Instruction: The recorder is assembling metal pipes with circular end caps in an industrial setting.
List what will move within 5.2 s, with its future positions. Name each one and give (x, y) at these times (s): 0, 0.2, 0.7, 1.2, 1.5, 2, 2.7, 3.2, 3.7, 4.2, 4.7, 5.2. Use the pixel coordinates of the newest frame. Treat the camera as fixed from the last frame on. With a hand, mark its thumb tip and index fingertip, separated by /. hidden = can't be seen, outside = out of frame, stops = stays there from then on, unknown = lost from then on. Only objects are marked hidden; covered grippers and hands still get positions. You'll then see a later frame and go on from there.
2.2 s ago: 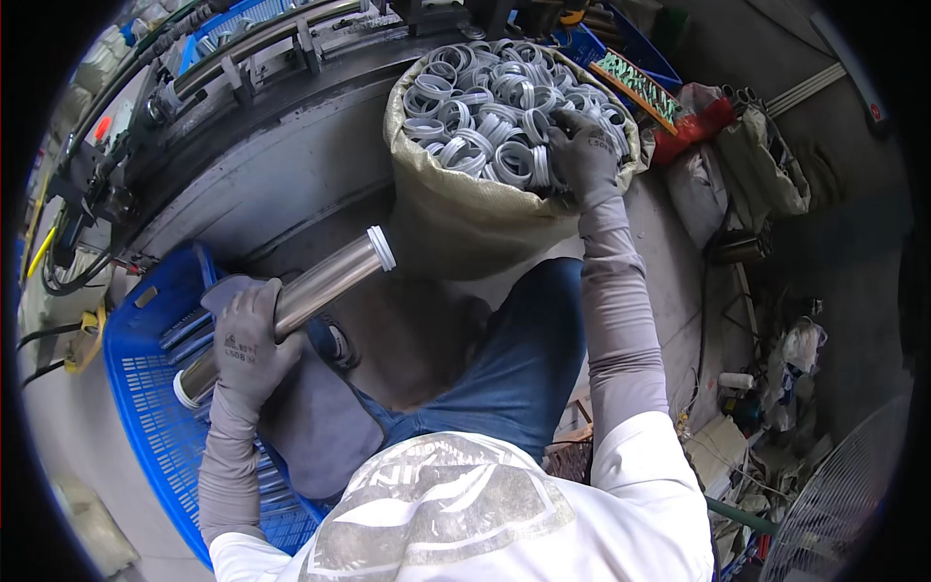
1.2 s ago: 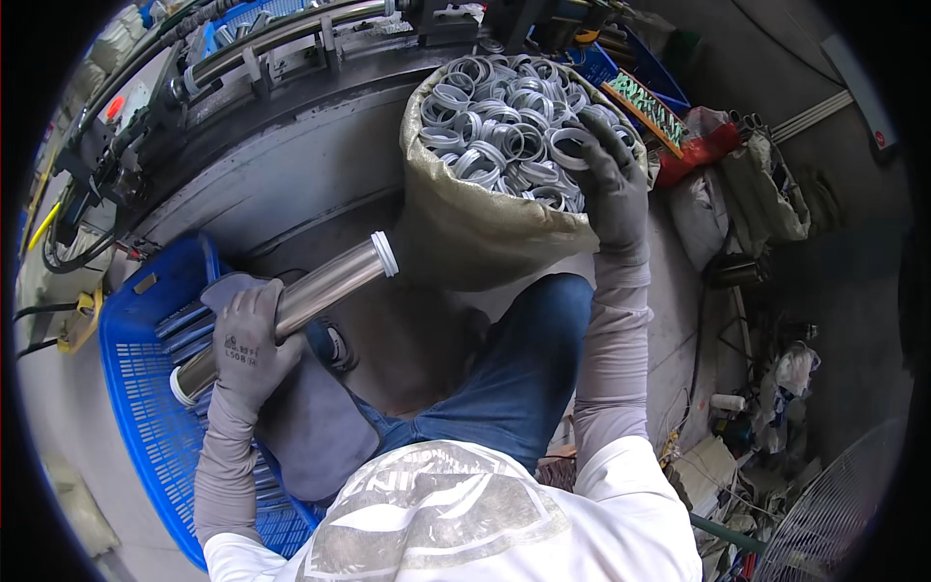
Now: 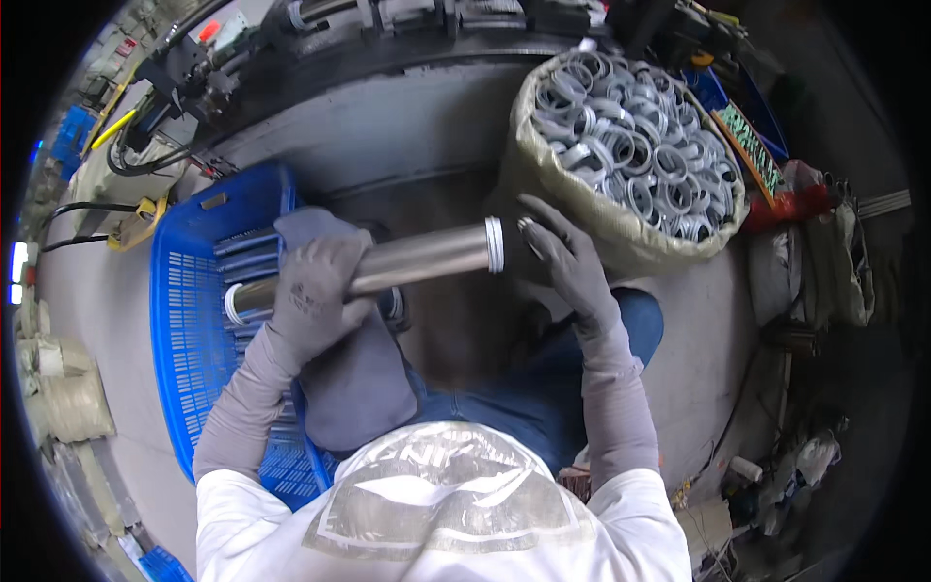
steel pipe with end caps: (364, 271) (347, 259) (408, 139) (395, 149) (385, 149) outside outside outside stops
steel pipe: hidden hidden hidden hidden hidden hidden hidden hidden (277, 342) (322, 284) (350, 279) (353, 276)
gray threaded ring cap: (529, 240) (523, 251) (473, 258) (473, 281) (471, 282) (469, 276) (478, 268) (520, 262) (488, 234) (457, 248) (472, 257) (408, 262)
left hand: (365, 296)/(363, 239) (347, 285)/(360, 227) (402, 161)/(418, 109) (392, 170)/(395, 122) (385, 168)/(383, 122) (427, 3)/outside (407, 5)/outside (286, 339)/(286, 327) (300, 346)/(297, 329) (387, 299)/(383, 237) (426, 290)/(425, 236) (426, 293)/(425, 241)
right hand: (526, 239)/(523, 204) (525, 254)/(519, 224) (466, 266)/(477, 239) (466, 288)/(477, 257) (465, 290)/(473, 259) (464, 283)/(473, 254) (474, 276)/(480, 247) (515, 263)/(511, 247) (501, 203)/(473, 210) (450, 228)/(442, 221) (474, 233)/(456, 223) (467, 237)/(453, 226)

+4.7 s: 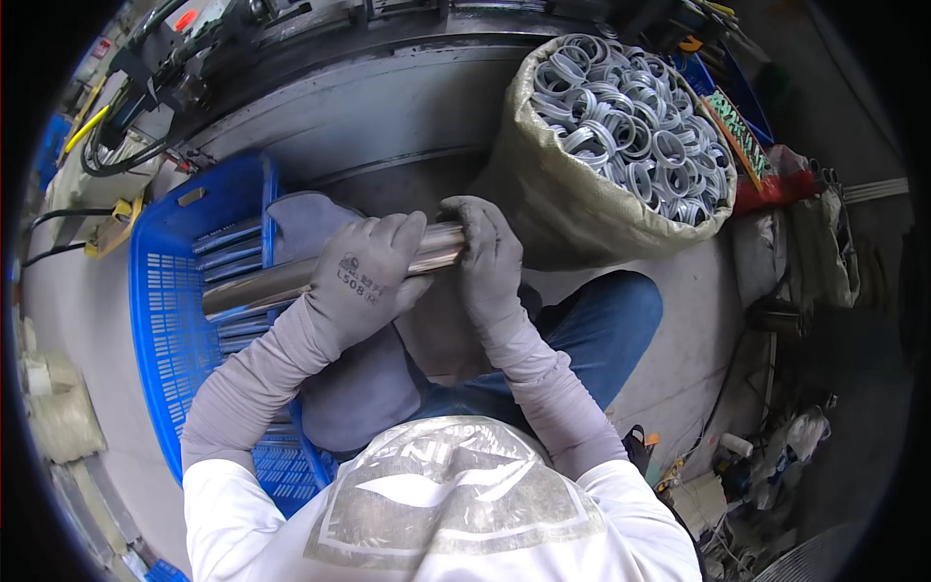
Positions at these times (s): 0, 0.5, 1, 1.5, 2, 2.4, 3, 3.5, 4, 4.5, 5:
steel pipe: (337, 271) (340, 266) (368, 196) (336, 195) (377, 249) (376, 254) (361, 252) (356, 257) (360, 54) outside outside
gray threaded ring cap: (468, 242) (402, 250) (312, 264) (210, 287) (237, 302) (233, 303) (228, 312) (224, 311) (189, 120) hidden hidden
gray threaded ring cap: hidden hidden hidden hidden (516, 189) (519, 226) (507, 214) (500, 220) (553, 20) outside outside
gray threaded ring cap: hidden hidden hidden hidden hidden hidden (672, 178) (669, 173) (525, 209) (494, 230) (530, 227)
left hand: (419, 279)/(418, 220) (419, 282)/(417, 226) (416, 324)/(407, 265) (349, 224)/(341, 148) (404, 267)/(403, 212) (408, 267)/(397, 226) (361, 283)/(362, 220) (360, 288)/(360, 226) (366, 65)/(378, 3) outside (256, 144)/(256, 126)
right hand: (471, 216)/(449, 206) (463, 221)/(446, 209) (542, 200)/(534, 183) (640, 158)/(650, 137) (523, 204)/(514, 178) (510, 197)/(494, 183) (654, 173)/(679, 156) (682, 180)/(684, 156) (546, 214)/(533, 217) (499, 243)/(483, 202) (546, 207)/(515, 195)

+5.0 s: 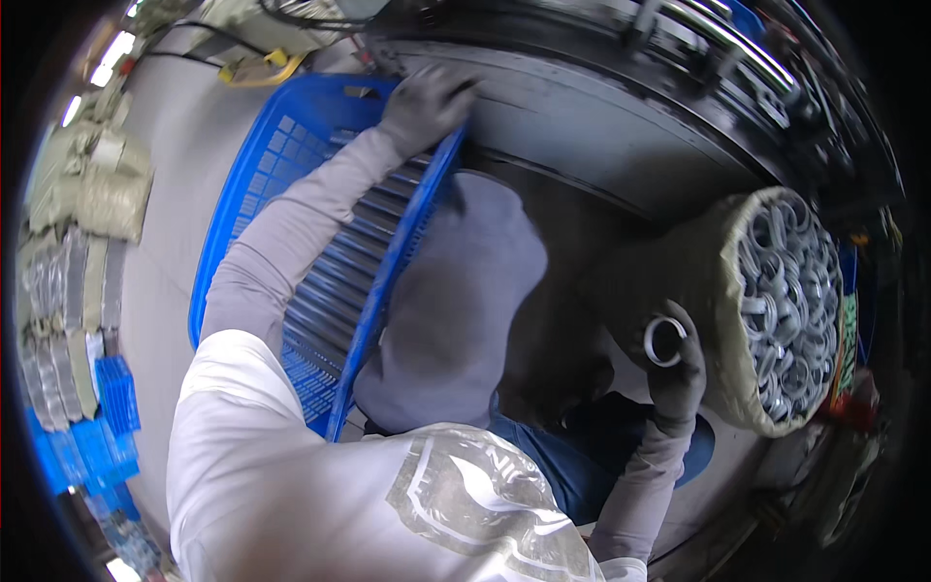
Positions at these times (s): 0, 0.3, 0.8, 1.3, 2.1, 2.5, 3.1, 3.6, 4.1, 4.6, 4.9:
steel pipe: hidden hidden (373, 223) (335, 238) (514, 213) (526, 230) (550, 266) (556, 219) (574, 235) (582, 234) (581, 231)
gray threaded ring cap: (665, 342) (658, 330) (647, 320) (582, 248) hidden hidden hidden (552, 344) (560, 357) stops
black pouch bag: (586, 566) (586, 566) (586, 566) (586, 566) (586, 566) (586, 566) (586, 566) (586, 566) (554, 562) (574, 554) (559, 545)
left hand: (468, 94)/(476, 76) (377, 197)/(382, 189) (380, 236)/(379, 234) (373, 202)/(376, 183) (520, 231)/(540, 186) (485, 220)/(519, 176) (502, 245)/(521, 225) (574, 194)/(596, 194) (592, 235)/(606, 214) (596, 243)/(609, 221) (596, 243)/(609, 220)
right hand: (690, 338)/(668, 304) (684, 324)/(659, 301) (666, 306)/(645, 286) (575, 263)/(576, 241) (583, 210)/(573, 197) (499, 215)/(517, 193) (669, 303)/(659, 284) (513, 559)/(510, 559) (550, 528)/(564, 506) (608, 530)/(611, 525) (599, 546)/(592, 548)

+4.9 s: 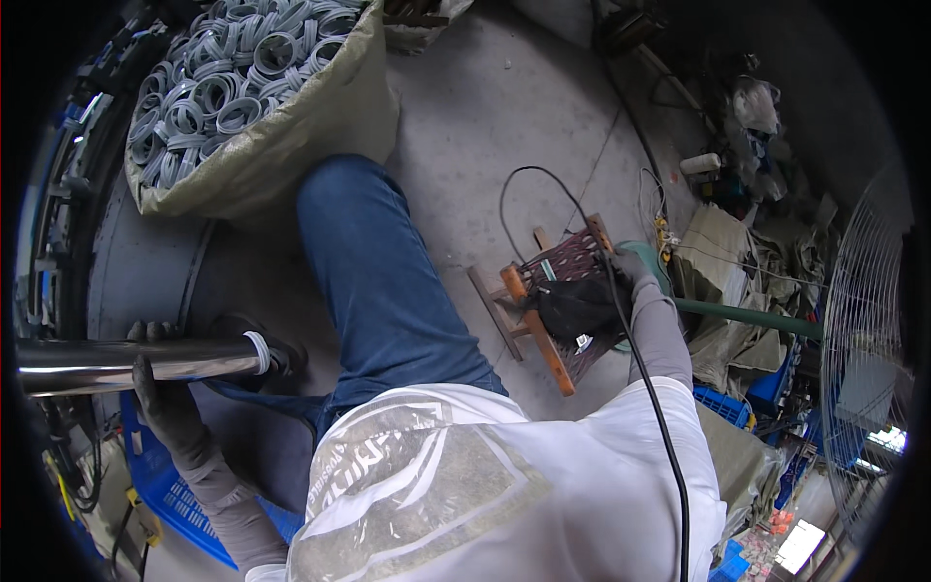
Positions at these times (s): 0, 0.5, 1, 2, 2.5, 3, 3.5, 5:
steel pipe: (138, 362) (151, 337) (151, 344) (147, 373) (151, 359) (153, 357) (147, 363) (187, 375)
gray threaded ring cap: (258, 352) (275, 344) (268, 344) (247, 355) (252, 351) (254, 353) (247, 355) (172, 494)
wooden folding stool: (561, 303) (575, 322) stops
black pouch bag: (577, 308) (589, 325) (585, 326) (578, 331) (578, 327) (572, 357) (564, 351) hidden
left hand: (137, 359)/(141, 323) (149, 338)/(159, 302) (147, 344)/(156, 310) (143, 372)/(146, 339) (146, 359)/(151, 329) (147, 358)/(152, 328) (134, 368)/(141, 337) (195, 405)/(155, 377)
right hand: (597, 255)/(604, 260) (612, 285)/(624, 291) (619, 290)/(635, 297) (573, 282)/(585, 253) (578, 333)/(593, 295) (577, 344)/(581, 318) (557, 125)/(560, 131) (201, 285)/(183, 242)

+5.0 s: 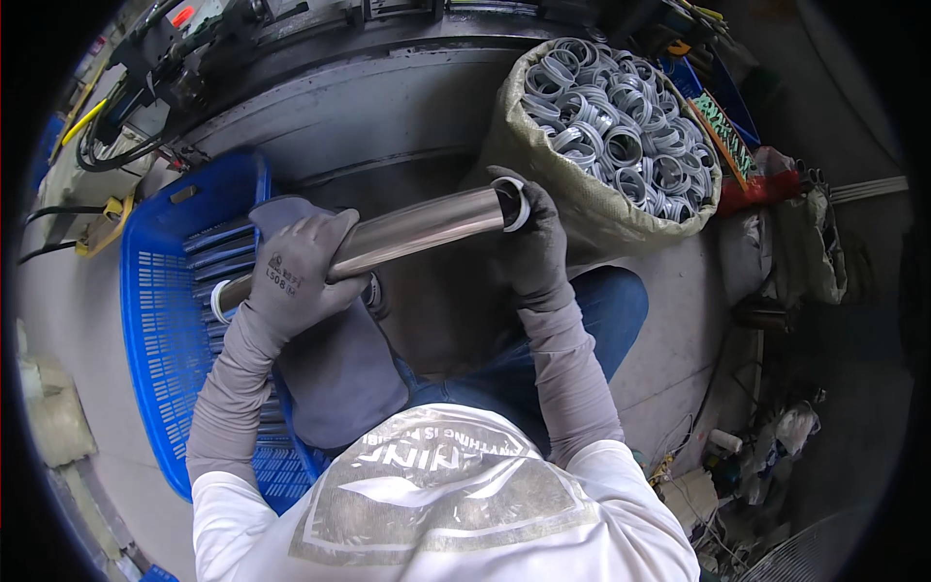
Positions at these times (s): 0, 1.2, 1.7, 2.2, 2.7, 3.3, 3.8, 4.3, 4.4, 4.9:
steel pipe: (364, 244) (334, 266) (344, 60) outside outside outside hidden hidden hidden hidden
steel pipe: hidden hidden hidden hidden hidden hidden (231, 234) (195, 279) (187, 290) (381, 241)
gray threaded ring cap: (221, 301) (203, 310) (190, 119) outside hidden hidden hidden hidden hidden hidden
gray threaded ring cap: (511, 204) (462, 234) (512, 41) outside hidden hidden hidden hidden hidden hidden
gray threaded ring cap: hidden hidden (654, 166) (567, 197) (486, 231) (488, 220) (435, 233) (375, 208) (361, 204) (476, 209)
left hand: (352, 276)/(354, 214) (334, 292)/(346, 228) (350, 77)/(365, 20) outside (259, 185)/(250, 159) (290, 335)/(278, 318) (334, 213)/(327, 204) (230, 253)/(224, 235) (207, 244)/(194, 220) (396, 257)/(419, 203)
right hand: (482, 222)/(502, 179) (569, 174)/(583, 156) (639, 172)/(643, 166) (439, 250)/(430, 225) (475, 227)/(467, 210) (475, 233)/(469, 201) (439, 214)/(428, 216) (370, 200)/(359, 190) (359, 196)/(343, 191) (476, 185)/(454, 174)

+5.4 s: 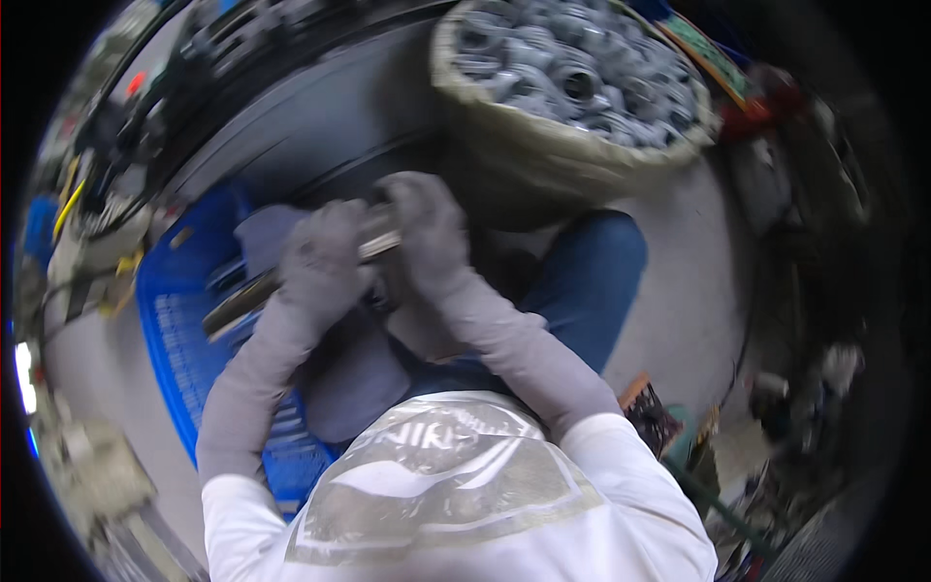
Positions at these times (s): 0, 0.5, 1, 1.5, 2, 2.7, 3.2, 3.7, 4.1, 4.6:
steel pipe: (308, 271) (308, 234) (300, 235) (313, 237) (311, 237) (306, 237) (314, 237) (318, 242) (326, 242) (337, 243)
gray threaded ring cap: (368, 201) (335, 205) (327, 206) (340, 210) (339, 213) (333, 216) (342, 216) (346, 221) (356, 223) (364, 222)
wooden folding stool: (647, 415) (647, 415) (647, 415) (619, 428) (616, 435) (616, 425) (621, 423) (606, 429) (610, 435) (622, 450)
black pouch bag: (629, 448) (629, 448) (629, 448) (612, 459) (614, 455) (586, 459) (619, 455) (607, 461) (623, 455) (640, 470)
left hand: (368, 257)/(364, 214) (318, 246)/(311, 207) (307, 248)/(303, 206) (319, 250)/(314, 210) (318, 249)/(313, 209) (314, 255)/(304, 212) (316, 256)/(311, 212) (317, 256)/(318, 213) (323, 259)/(325, 214) (326, 259)/(331, 216)
right hand: (395, 195)/(386, 187) (716, 332)/(715, 323) (662, 371)/(681, 370) (597, 403)/(592, 379) (678, 370)/(688, 361) (603, 356)/(611, 346) (566, 411)/(566, 407) (569, 439)/(549, 449) (593, 467)/(578, 475) (697, 407)/(699, 417)

